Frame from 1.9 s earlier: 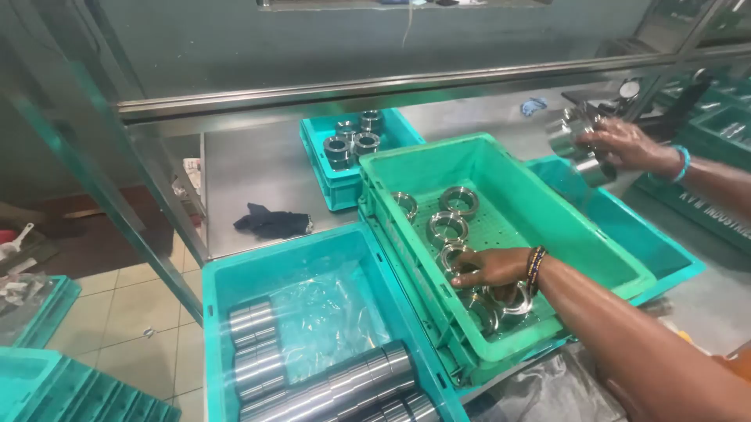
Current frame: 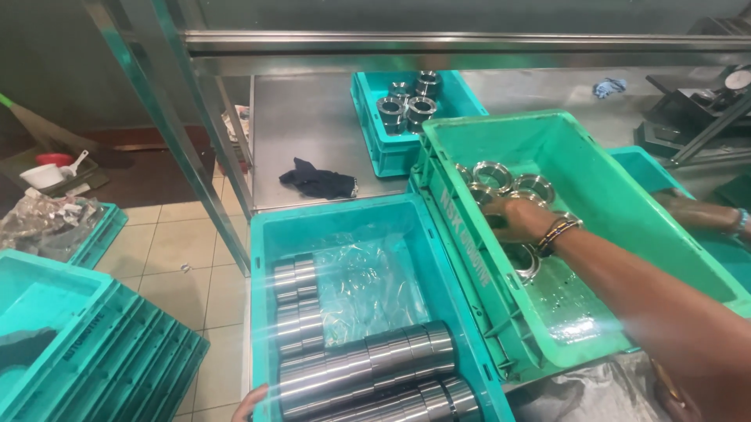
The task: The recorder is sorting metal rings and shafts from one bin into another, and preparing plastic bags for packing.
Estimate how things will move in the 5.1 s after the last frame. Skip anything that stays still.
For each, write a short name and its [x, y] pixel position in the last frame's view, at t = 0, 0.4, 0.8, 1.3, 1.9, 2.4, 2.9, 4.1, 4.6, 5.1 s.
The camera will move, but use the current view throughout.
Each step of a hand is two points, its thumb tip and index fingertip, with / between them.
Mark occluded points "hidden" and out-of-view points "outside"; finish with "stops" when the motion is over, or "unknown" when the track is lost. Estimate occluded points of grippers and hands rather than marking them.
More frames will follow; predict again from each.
bunch of steel rings: [499, 217] [507, 212] [572, 169] [599, 196] [610, 218] [597, 242] [596, 234] [321, 304] hidden hidden
bunch of steel rings: hidden hidden hidden hidden hidden hidden hidden [493, 257] [481, 254] [477, 221]
right hand: [488, 233]/[483, 214] [510, 219]/[499, 203] [557, 180]/[562, 159] [605, 196]/[620, 164] [647, 213]/[610, 166] [633, 235]/[589, 197] [630, 226]/[635, 208] [338, 302]/[350, 269] [469, 272]/[447, 244] [485, 233]/[473, 215]

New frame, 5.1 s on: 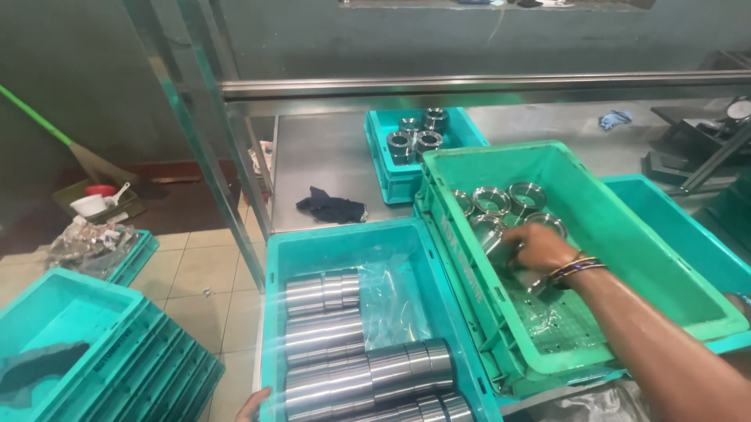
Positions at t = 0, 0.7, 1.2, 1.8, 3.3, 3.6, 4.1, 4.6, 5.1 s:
bunch of steel rings: [507, 249] [498, 228] [508, 215] [588, 209] [587, 227] [590, 232] [533, 230] [389, 272] [360, 284]
right hand: [514, 262]/[502, 242] [498, 241]/[487, 222] [505, 234]/[506, 218] [580, 214]/[599, 182] [624, 228]/[617, 206] [630, 235]/[619, 209] [528, 249]/[542, 229] [384, 274]/[387, 256] [359, 284]/[379, 258]

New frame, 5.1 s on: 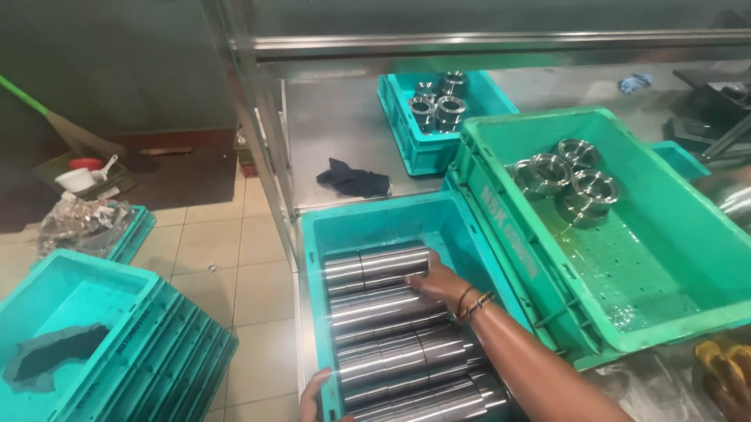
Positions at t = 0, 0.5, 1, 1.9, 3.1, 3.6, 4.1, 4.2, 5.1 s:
bunch of steel rings: [566, 188] [566, 188] [566, 188] [557, 191] [700, 256] [688, 267] [665, 266] [641, 268] [463, 271]
left hand: [354, 413]/[330, 375] [330, 413]/[309, 374] [314, 417]/[296, 371] outside/[293, 384] outside/[303, 375] outside/[308, 377] outside/[324, 372] [343, 421]/[330, 372] [375, 400]/[367, 351]
right hand: [410, 276]/[425, 248] [595, 158]/[588, 142] [572, 183]/[562, 172] [559, 198]/[557, 183] [676, 239]/[686, 207] [672, 248]/[690, 203] [682, 245]/[688, 232] [652, 254]/[664, 237] [474, 276]/[477, 255]

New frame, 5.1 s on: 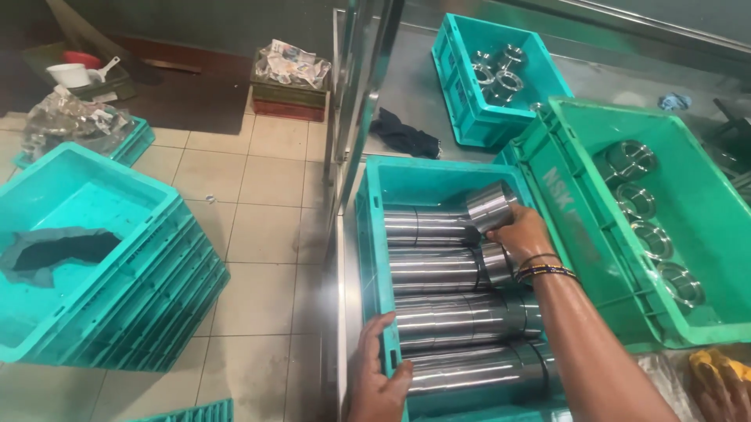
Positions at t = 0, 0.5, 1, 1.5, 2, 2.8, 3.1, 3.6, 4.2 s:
bunch of steel rings: hidden hidden hidden [567, 192] [557, 192] [678, 158] [686, 168] [696, 179] [625, 186]
left hand: [404, 365]/[391, 315] [387, 370]/[374, 321] [346, 376]/[321, 337] [293, 360]/[282, 331] [294, 357]/[287, 336] [328, 370]/[307, 323] [339, 372]/[318, 324] [346, 370]/[326, 323] [349, 369]/[330, 321]
right hand: [489, 234]/[490, 213] [473, 229]/[494, 215] [544, 205]/[539, 183] [571, 197]/[559, 179] [558, 197]/[563, 163] [655, 172]/[652, 165] [698, 170]/[695, 151] [708, 178]/[710, 163] [633, 209]/[640, 172]

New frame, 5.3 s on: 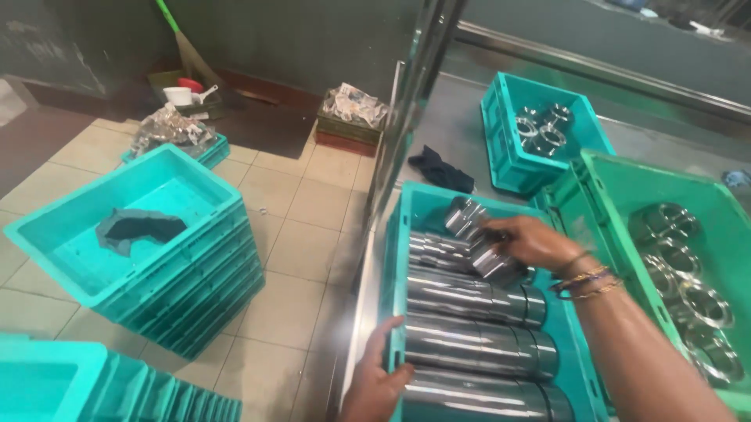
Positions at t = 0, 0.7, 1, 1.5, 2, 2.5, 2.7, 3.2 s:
bunch of steel rings: [483, 238] [448, 223] [445, 225] [453, 219] [446, 216] [473, 217] [465, 222] [465, 212]
teal crate with rows of steel rings: [481, 311] [481, 311] [481, 311] [481, 311] [481, 311] [481, 311] [481, 311] [481, 295]
left hand: [408, 366]/[398, 316] [399, 365]/[396, 310] [403, 359]/[399, 306] [404, 355]/[401, 302] [407, 355]/[401, 303] [403, 366]/[399, 313] [403, 374]/[397, 318] outside
right hand: [496, 252]/[480, 227] [463, 231]/[443, 214] [462, 230]/[444, 211] [475, 216]/[466, 201] [465, 206]/[463, 192] [513, 223]/[511, 207] [503, 231]/[491, 216] outside/[530, 392]

